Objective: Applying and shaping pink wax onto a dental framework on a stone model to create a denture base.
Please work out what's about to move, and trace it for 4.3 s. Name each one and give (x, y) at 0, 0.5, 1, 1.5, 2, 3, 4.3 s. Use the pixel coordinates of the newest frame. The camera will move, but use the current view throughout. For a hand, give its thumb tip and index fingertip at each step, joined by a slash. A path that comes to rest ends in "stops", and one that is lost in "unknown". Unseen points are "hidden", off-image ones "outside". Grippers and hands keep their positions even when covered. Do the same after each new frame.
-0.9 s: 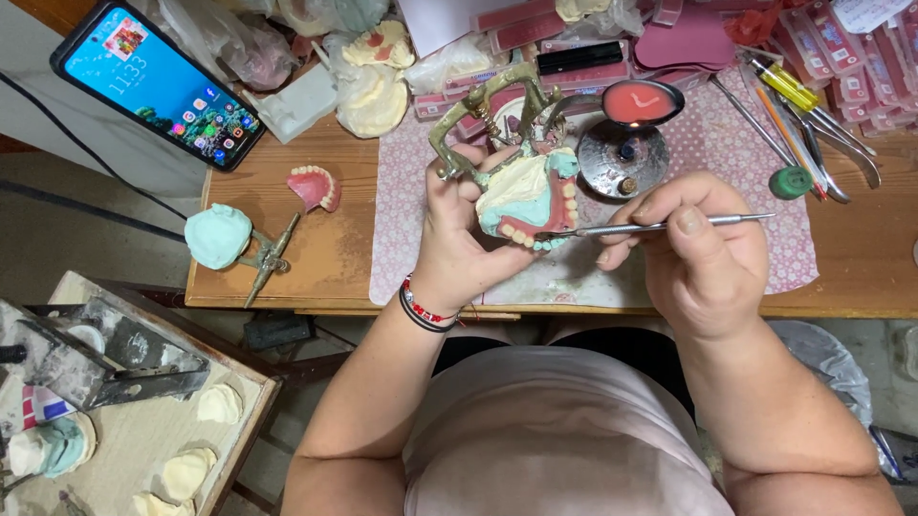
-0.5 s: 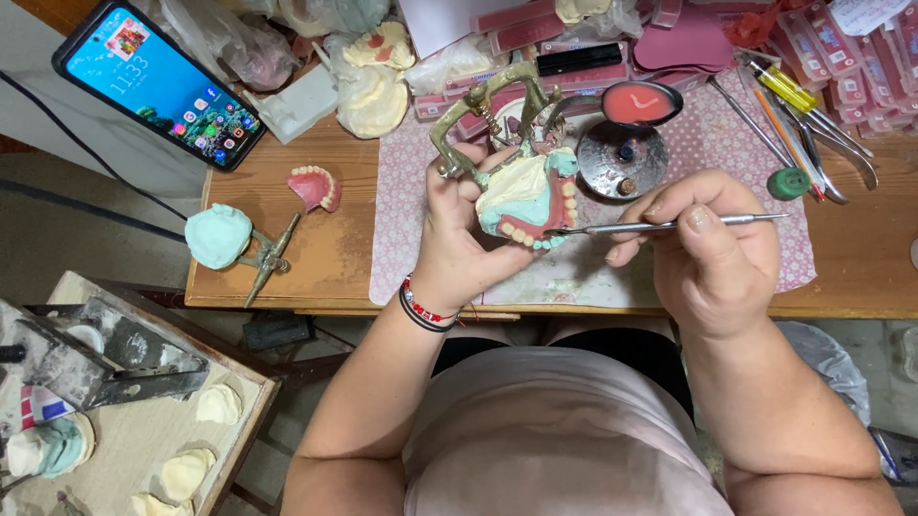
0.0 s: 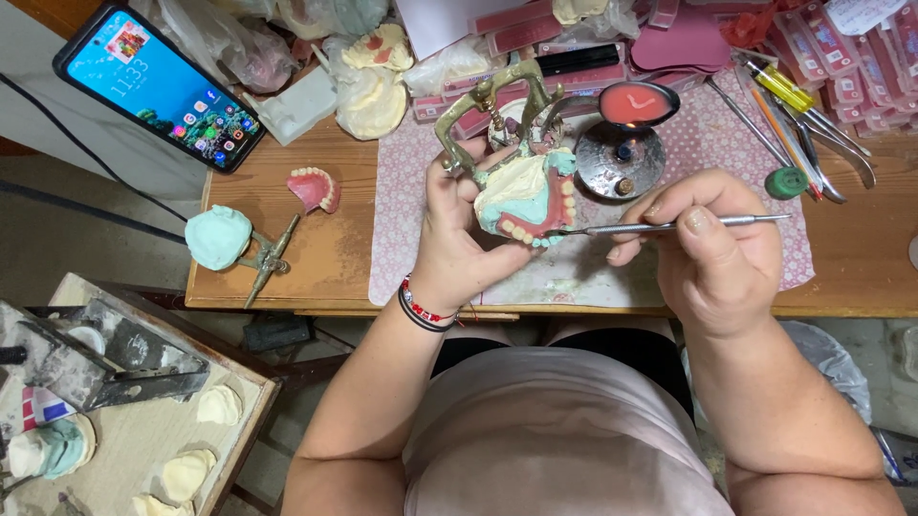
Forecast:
metal wax carving tool: (668, 226) (680, 219) (736, 185) (741, 129) (744, 126) (691, 212) (660, 249)
right hand: (686, 216)/(658, 213) (696, 208)/(671, 206) (764, 170)/(730, 168) (783, 107)/(740, 118) (783, 105)/(741, 114) (707, 202)/(680, 199) (674, 253)/(644, 239)

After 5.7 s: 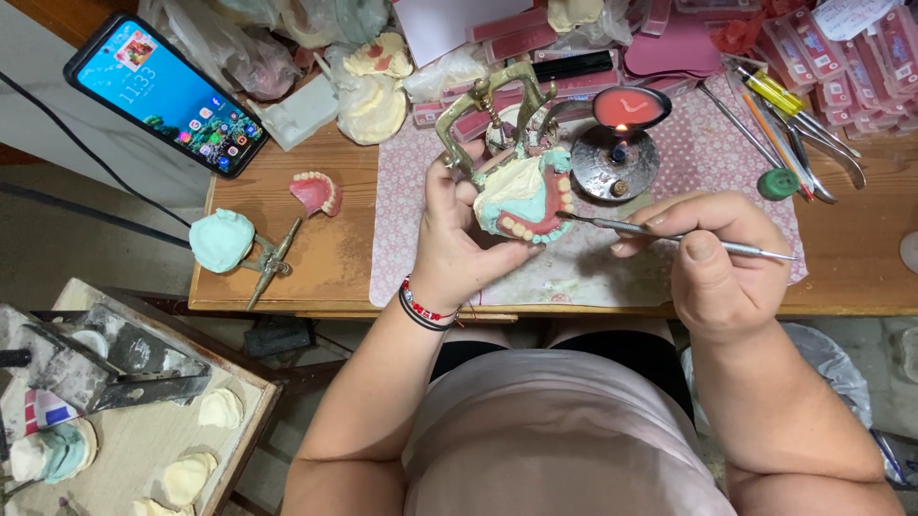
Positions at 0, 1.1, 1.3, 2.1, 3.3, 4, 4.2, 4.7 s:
brass articulator with stone model and pink wax denture: (511, 166) (503, 155) (502, 157) (504, 158) (510, 162) (518, 178) (527, 180) (536, 193)
metal wax carving tool: (677, 238) (746, 153) (761, 174) (742, 188) (727, 134) (733, 130) (736, 138) (689, 180)
left hand: (538, 246)/(478, 151) (532, 236)/(460, 142) (532, 236)/(461, 141) (533, 237)/(471, 143) (527, 243)/(485, 181) (536, 253)/(497, 164) (541, 258)/(502, 161) (534, 264)/(500, 162)
right hand: (691, 238)/(661, 223) (774, 139)/(746, 141) (794, 163)/(757, 162) (772, 174)/(734, 180) (754, 115)/(729, 125) (763, 112)/(735, 121) (766, 121)/(738, 131) (703, 165)/(680, 170)

